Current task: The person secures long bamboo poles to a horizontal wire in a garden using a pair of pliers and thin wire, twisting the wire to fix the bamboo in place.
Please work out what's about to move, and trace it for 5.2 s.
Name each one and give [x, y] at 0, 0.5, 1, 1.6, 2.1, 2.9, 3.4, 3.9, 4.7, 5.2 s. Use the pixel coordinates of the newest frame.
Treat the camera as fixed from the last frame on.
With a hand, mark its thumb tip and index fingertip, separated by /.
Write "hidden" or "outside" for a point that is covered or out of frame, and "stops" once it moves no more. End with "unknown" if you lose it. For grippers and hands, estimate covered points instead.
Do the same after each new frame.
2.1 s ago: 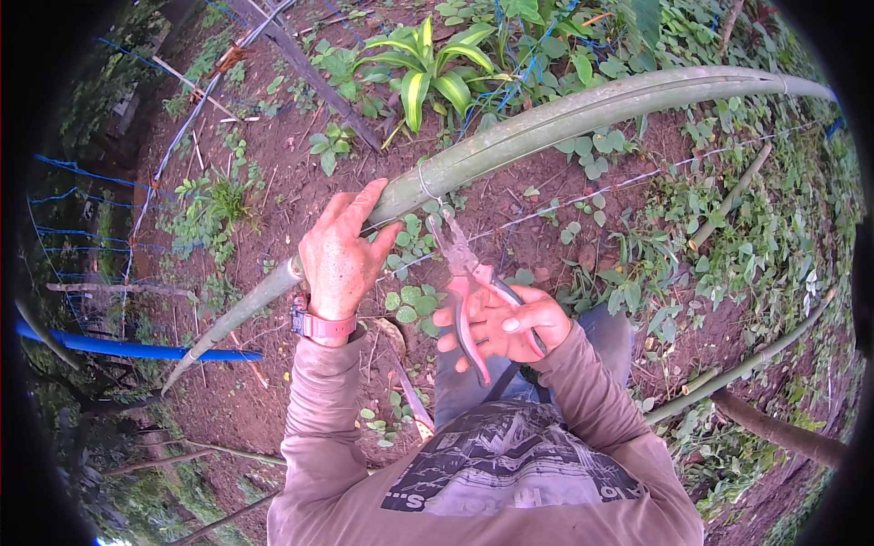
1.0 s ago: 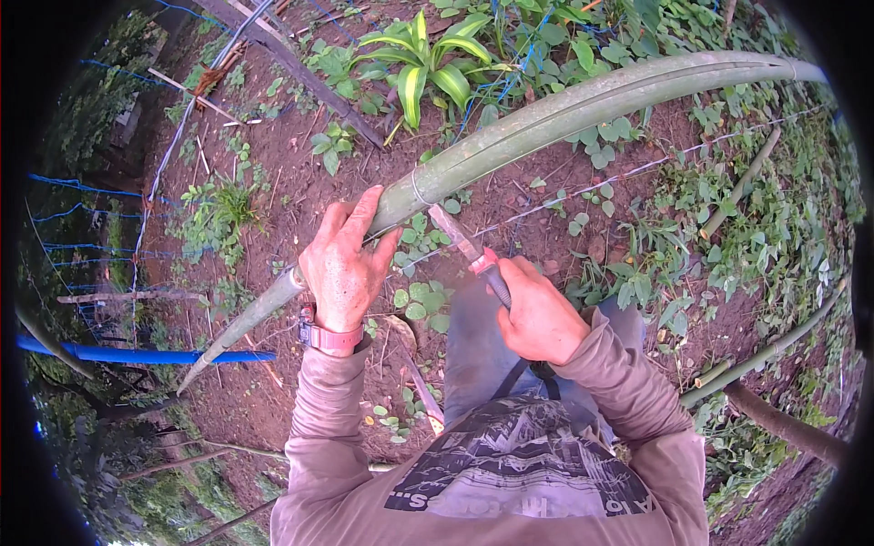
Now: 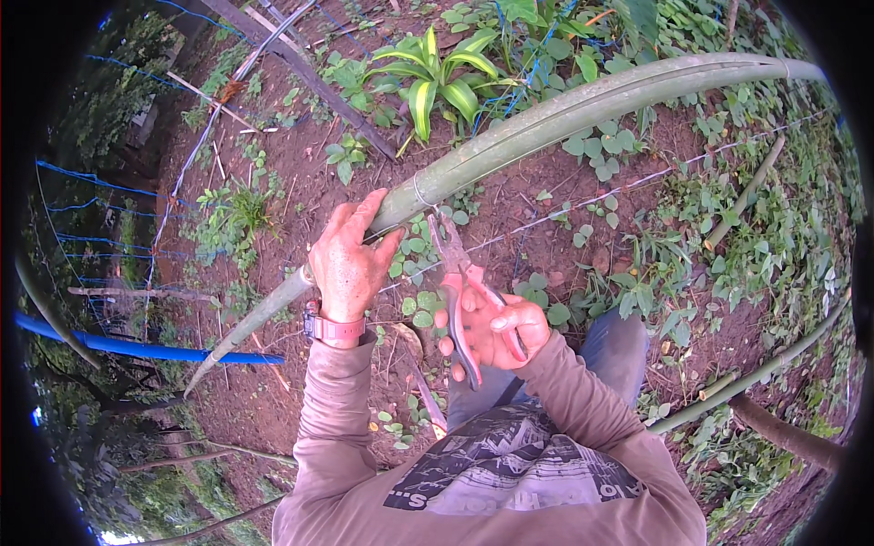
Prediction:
red and black handled pliers: [462, 274] [463, 272] [471, 271] [545, 324] [633, 297] [726, 199] [654, 54] outside [628, 45] [653, 103]
short piece of thin wire: hidden hidden hidden [508, 324] [572, 297] [648, 136] [610, 68] hidden hidden hidden
left hand: [396, 236]/[382, 192] [401, 239]/[383, 193] [395, 241]/[376, 195] [492, 266]/[503, 253] [531, 272]/[544, 253] [582, 111]/[595, 91] [578, 74]/[585, 71] [598, 103]/[583, 84] [608, 49]/[615, 78] [629, 65]/[628, 90]
right hand: [500, 325]/[459, 298] [477, 323]/[457, 295] [495, 303]/[486, 281] [520, 354]/[517, 340] [608, 328]/[601, 310] [688, 191]/[695, 166] [659, 74]/[661, 52] [615, 38]/[612, 22] [637, 73]/[628, 49] [656, 120]/[651, 75]

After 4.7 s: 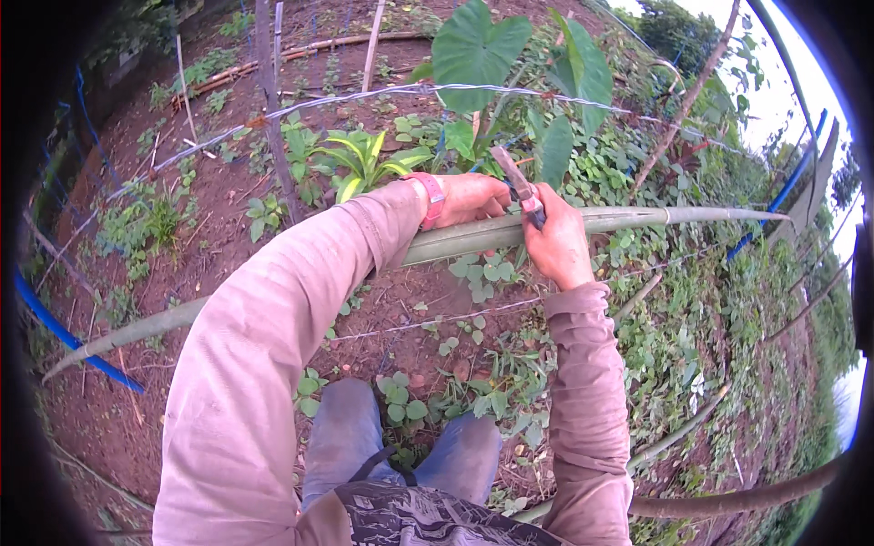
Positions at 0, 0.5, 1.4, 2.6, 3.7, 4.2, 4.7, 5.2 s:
red and black handled pliers: [526, 195] [530, 241] [499, 316] [505, 314] [488, 326] [483, 322] [481, 308] [481, 307]
short piece of thin wire: hidden hidden [522, 255] [506, 253] [498, 259] [494, 256] [487, 251] [485, 235]
left hand: [510, 195]/[508, 217] [522, 210]/[515, 228] [512, 254]/[499, 241] [511, 255]/[498, 240] [512, 254]/[498, 241] [511, 253]/[494, 241] [509, 252]/[496, 240] [504, 215]/[496, 233]
right hand: [525, 217]/[525, 198] [529, 254]/[534, 220] [483, 343]/[486, 313] [513, 356]/[492, 314] [483, 365]/[475, 326] [480, 363]/[473, 322] [475, 341]/[470, 307] [475, 340]/[467, 308]

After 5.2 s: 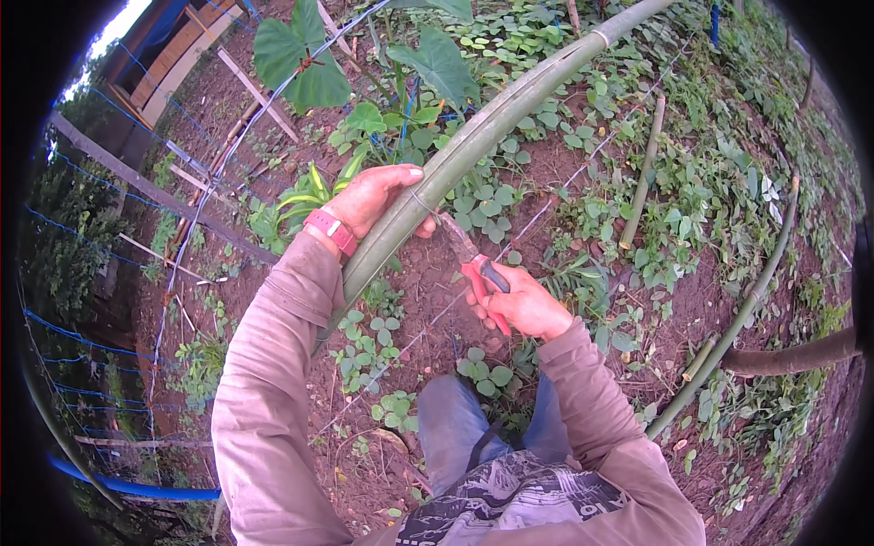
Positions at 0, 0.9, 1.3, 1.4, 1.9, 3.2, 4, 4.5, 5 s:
red and black handled pliers: [475, 265] [480, 261] [477, 249] [475, 247] [495, 273] [507, 218] [517, 229] [509, 222] [510, 219]
short piece of thin wire: [422, 202] [424, 202] [425, 203] [425, 199] [430, 199] [437, 194] [444, 191] stops
left hand: [422, 172]/[438, 188] [414, 169]/[432, 183] [420, 171]/[436, 188] [419, 173]/[434, 190] [422, 171]/[438, 187] [433, 172]/[447, 186] [440, 172]/[451, 186] stops
right hand: [487, 301]/[465, 272] [493, 304]/[479, 261] [494, 282]/[481, 231] [492, 283]/[480, 233] [492, 310]/[481, 282] [535, 243]/[525, 221] [538, 267]/[526, 232] [540, 246]/[537, 228] [540, 244]/[540, 230]

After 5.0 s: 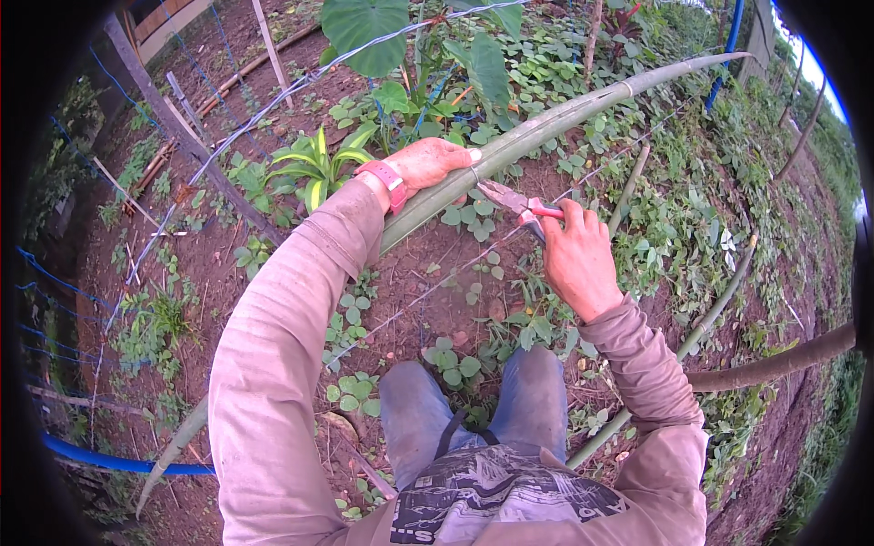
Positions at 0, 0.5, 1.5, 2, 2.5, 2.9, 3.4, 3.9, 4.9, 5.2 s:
red and black handled pliers: [530, 212] [529, 209] [516, 228] [517, 240] [525, 215] [524, 216] [507, 235] [519, 242] [520, 219] [513, 228]
right hand: [553, 236]/[553, 225] [554, 235]/[554, 225] [535, 243]/[509, 242] [524, 277]/[521, 260] [541, 242]/[544, 217] [542, 242]/[544, 223] [533, 258]/[499, 246] [514, 278]/[518, 251] [537, 246]/[540, 230] [529, 271]/[528, 263]

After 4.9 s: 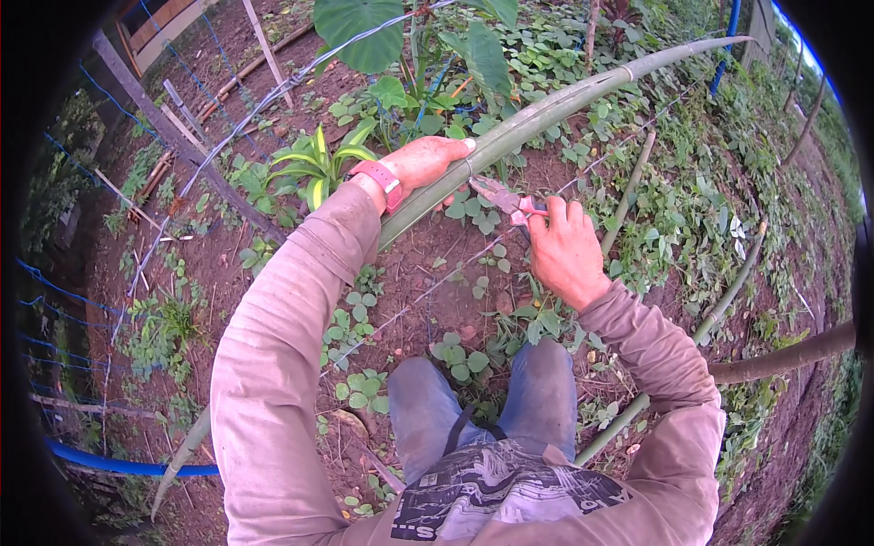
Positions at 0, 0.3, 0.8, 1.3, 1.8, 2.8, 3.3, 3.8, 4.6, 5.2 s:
red and black handled pliers: [522, 210] [514, 220] [500, 236] [532, 205] [525, 202] [500, 231] [488, 233] [520, 225] [504, 227] [492, 260]
left hand: [474, 144]/[473, 170] [474, 146]/[474, 172] [471, 147]/[471, 171] [472, 145]/[473, 170] [474, 145]/[474, 171] [474, 146]/[475, 172] [470, 146]/[470, 173] [472, 145]/[472, 171] [455, 169]/[441, 146] [414, 226]/[410, 169]
right hand: [540, 238]/[542, 222] [532, 265]/[531, 255] [511, 278]/[496, 264] [547, 227]/[549, 204] [548, 224]/[544, 198] [512, 273]/[489, 248] [505, 271]/[480, 240] [527, 252]/[522, 221] [506, 249]/[499, 247] [492, 281]/[476, 267]

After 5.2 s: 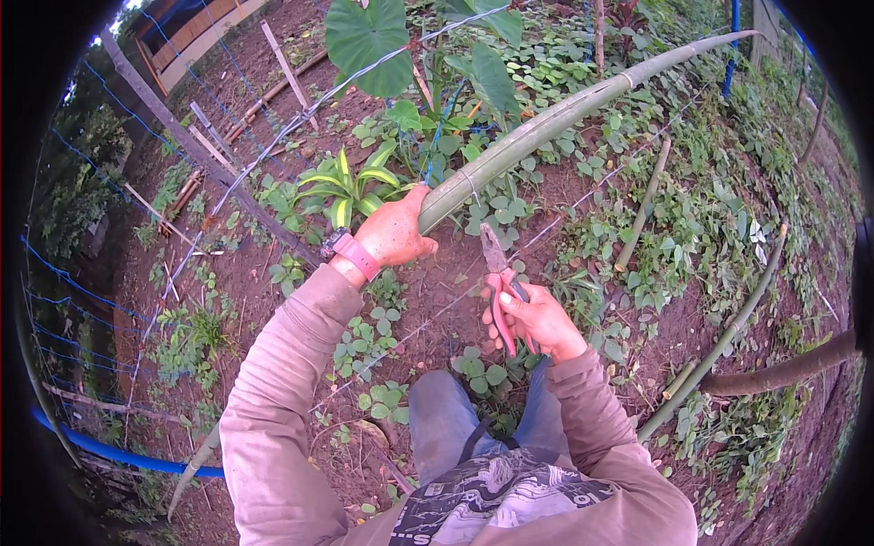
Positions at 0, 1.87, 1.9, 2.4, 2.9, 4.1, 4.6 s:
red and black handled pliers: [500, 274] [623, 381] [622, 379] [601, 370] [643, 407] [764, 274] [815, 267]
left hand: [427, 243]/[422, 190] [361, 242]/[343, 211] [365, 243]/[349, 214] [391, 254]/[370, 218] [381, 275]/[362, 243] [665, 219]/[652, 206] [658, 147]/[645, 141]
right hand: [499, 294]/[486, 282] [614, 385]/[615, 387] [615, 385]/[616, 386] [593, 370]/[599, 372] [628, 413]/[633, 413] [754, 275]/[755, 279] [806, 263]/[808, 266]

